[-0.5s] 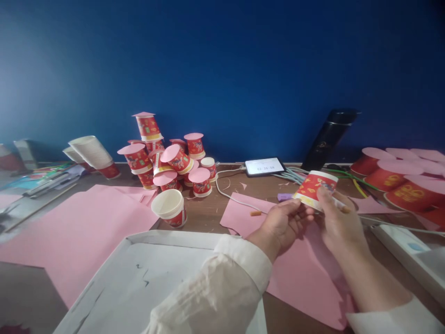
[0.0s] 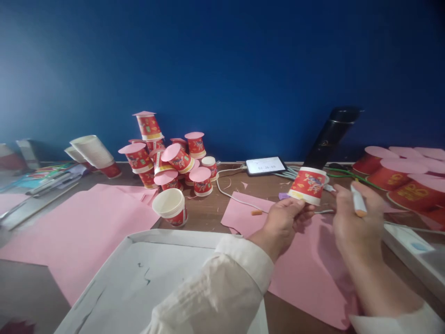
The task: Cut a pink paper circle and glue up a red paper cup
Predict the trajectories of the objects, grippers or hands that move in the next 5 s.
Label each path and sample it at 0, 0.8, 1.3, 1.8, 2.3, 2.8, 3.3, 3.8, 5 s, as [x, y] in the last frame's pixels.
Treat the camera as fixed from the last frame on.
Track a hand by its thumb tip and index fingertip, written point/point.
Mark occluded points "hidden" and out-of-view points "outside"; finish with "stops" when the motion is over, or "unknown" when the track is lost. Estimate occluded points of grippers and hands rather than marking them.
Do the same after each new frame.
white pen with orange end: hidden [335, 200] [338, 200] [336, 200] [336, 200] [336, 201] [332, 201] [345, 202] [338, 200]
left hand: [309, 196]/[308, 202] [306, 195]/[305, 202] [305, 193]/[304, 202] [305, 193]/[304, 202] [305, 194]/[303, 202] [304, 194]/[302, 201] [306, 195]/[305, 202] [303, 194]/[302, 201] [299, 196]/[299, 199]

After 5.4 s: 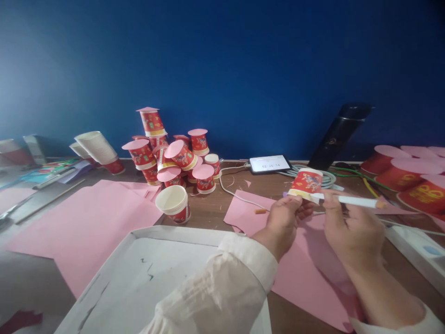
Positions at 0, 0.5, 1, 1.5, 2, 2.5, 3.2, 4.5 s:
red patterned paper cup: [307, 184] [307, 184] [305, 183] [307, 184] [307, 184] [306, 184] [307, 184] [329, 190]
white pen with orange end: [348, 199] [348, 200] [349, 199] [347, 200] [352, 199] [353, 199] [346, 199] [363, 203]
left hand: [305, 193]/[305, 199] [306, 193]/[306, 199] [300, 195]/[303, 197] [299, 198]/[305, 198] [297, 198]/[304, 198] [296, 198]/[303, 198] [296, 198]/[301, 197] [307, 200]/[313, 201]
right hand: [328, 196]/[324, 192] [326, 197]/[324, 193] [328, 196]/[326, 194] [328, 196]/[326, 192] [328, 195]/[328, 194] [329, 195]/[328, 194] [325, 196]/[323, 194] [338, 181]/[332, 191]

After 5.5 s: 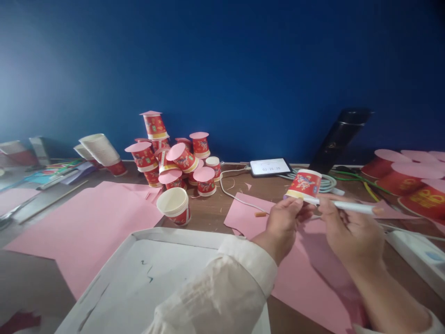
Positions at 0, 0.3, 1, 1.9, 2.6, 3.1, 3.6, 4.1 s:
white pen with orange end: [343, 205] [340, 205] [340, 205] [345, 204] [345, 205] [347, 205] [345, 205] [366, 205]
right hand: [325, 199]/[316, 198] [322, 199]/[316, 195] [322, 197]/[317, 196] [325, 199]/[319, 197] [327, 199]/[319, 196] [326, 200]/[322, 197] [325, 199]/[321, 197] [340, 198]/[333, 195]

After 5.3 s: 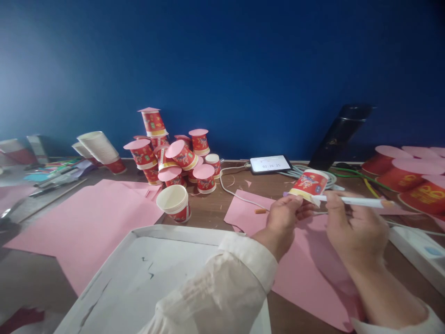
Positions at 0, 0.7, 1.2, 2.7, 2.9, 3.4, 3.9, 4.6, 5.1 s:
red patterned paper cup: [310, 186] [309, 185] [328, 190] [305, 181] [305, 182] [306, 183] stops
white pen with orange end: [352, 200] [371, 199] [358, 203] [343, 202] [342, 203] [347, 201] [346, 201] [353, 203] [350, 202]
left hand: [305, 193]/[307, 200] [302, 194]/[304, 197] [313, 198]/[316, 202] [312, 192]/[309, 200] [312, 193]/[310, 201] [312, 193]/[309, 200] [311, 192]/[309, 201] [303, 195]/[304, 196] [305, 195]/[307, 197]
right hand: [328, 195]/[326, 193] [349, 191]/[339, 188] [332, 183]/[327, 188] [320, 195]/[316, 194] [320, 195]/[316, 193] [324, 195]/[320, 192] stops

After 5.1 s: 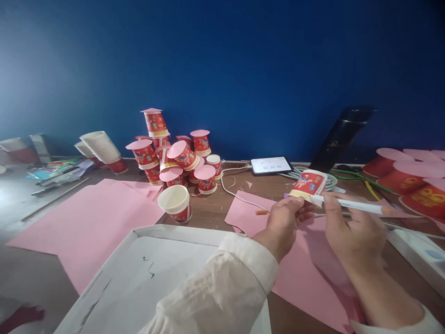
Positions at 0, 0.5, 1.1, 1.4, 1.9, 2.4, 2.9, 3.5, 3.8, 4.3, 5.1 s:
red patterned paper cup: [309, 186] [310, 186] [310, 185] [311, 185] [309, 185] [314, 186] [324, 190] [310, 184] stops
white pen with orange end: [351, 204] [349, 204] [350, 203] [350, 203] [348, 203] [365, 205] [353, 205] [350, 205] [347, 205] [345, 205] [354, 203]
left hand: [306, 197]/[308, 199] [306, 196]/[308, 200] [306, 197]/[308, 200] [305, 196]/[309, 200] [304, 198]/[306, 201] [301, 198]/[306, 198] [325, 204]/[322, 209] [313, 194]/[310, 203] stops
right hand: [327, 197]/[323, 194] [327, 197]/[323, 192] [326, 198]/[325, 194] [327, 198]/[324, 194] [325, 198]/[322, 195] [345, 189]/[344, 184] [329, 187]/[325, 190] [326, 197]/[317, 198] [323, 197]/[317, 194] [323, 197]/[316, 194] [329, 197]/[322, 196]

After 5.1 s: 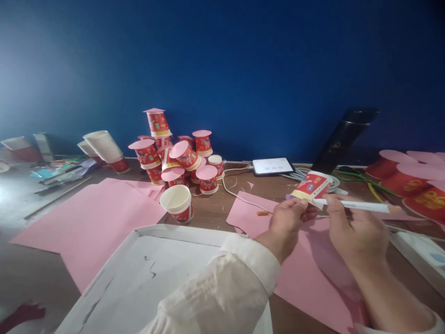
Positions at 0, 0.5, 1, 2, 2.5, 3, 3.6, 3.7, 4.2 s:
white pen with orange end: [357, 205] [351, 206] [357, 205] [357, 204] [353, 205] [356, 204] [348, 205] [352, 204] [348, 206]
right hand: [332, 198]/[325, 197] [327, 198]/[320, 195] [330, 198]/[326, 195] [329, 198]/[326, 196] [326, 199]/[324, 195] [328, 198]/[325, 197] [324, 198]/[320, 198] stops

